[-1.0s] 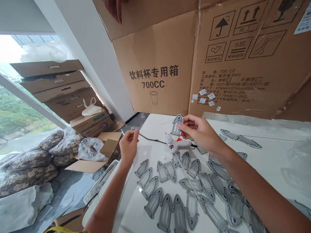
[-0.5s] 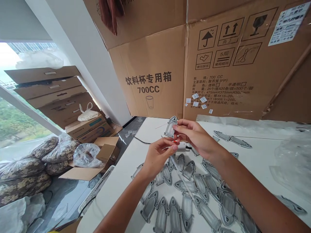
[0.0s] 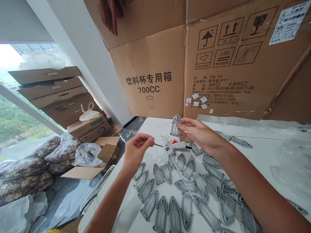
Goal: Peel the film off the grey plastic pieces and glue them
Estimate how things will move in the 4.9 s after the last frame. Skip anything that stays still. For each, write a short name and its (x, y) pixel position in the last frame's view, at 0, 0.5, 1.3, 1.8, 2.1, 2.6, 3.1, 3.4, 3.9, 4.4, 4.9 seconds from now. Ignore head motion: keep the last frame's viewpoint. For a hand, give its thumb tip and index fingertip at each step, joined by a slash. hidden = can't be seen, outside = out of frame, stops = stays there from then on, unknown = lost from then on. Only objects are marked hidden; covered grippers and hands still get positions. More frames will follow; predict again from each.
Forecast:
grey pointed plastic piece: (175, 126) (178, 126) (164, 142) (161, 145) (160, 146) (159, 147) (159, 148) (160, 148) (159, 148) (159, 148) (151, 144)
left hand: (153, 138)/(151, 139) (123, 145)/(120, 147) (160, 146)/(163, 146) (163, 148)/(160, 149) (162, 149)/(162, 148) (163, 150)/(160, 153) (161, 147)/(158, 154) (156, 149)/(159, 153) (161, 148)/(157, 149) (160, 149)/(157, 150) (155, 146)/(154, 147)
right hand: (176, 123)/(177, 126) (178, 124)/(180, 127) (160, 141)/(166, 142) (157, 146)/(163, 146) (157, 148)/(162, 146) (157, 146)/(161, 150) (160, 146)/(161, 146) (159, 144)/(162, 145) (160, 146)/(161, 145) (161, 146)/(161, 147) (178, 142)/(172, 139)

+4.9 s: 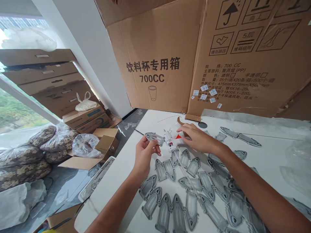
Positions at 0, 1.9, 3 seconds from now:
grey pointed plastic piece: (154, 138) (146, 139) (147, 140)
white hot glue gun: (175, 142) (185, 135) (184, 142)
left hand: (158, 141)/(157, 142) (150, 136)/(147, 136) (149, 138)/(149, 137)
right hand: (183, 136)/(175, 134) (174, 139)/(183, 147) (173, 145)/(180, 149)

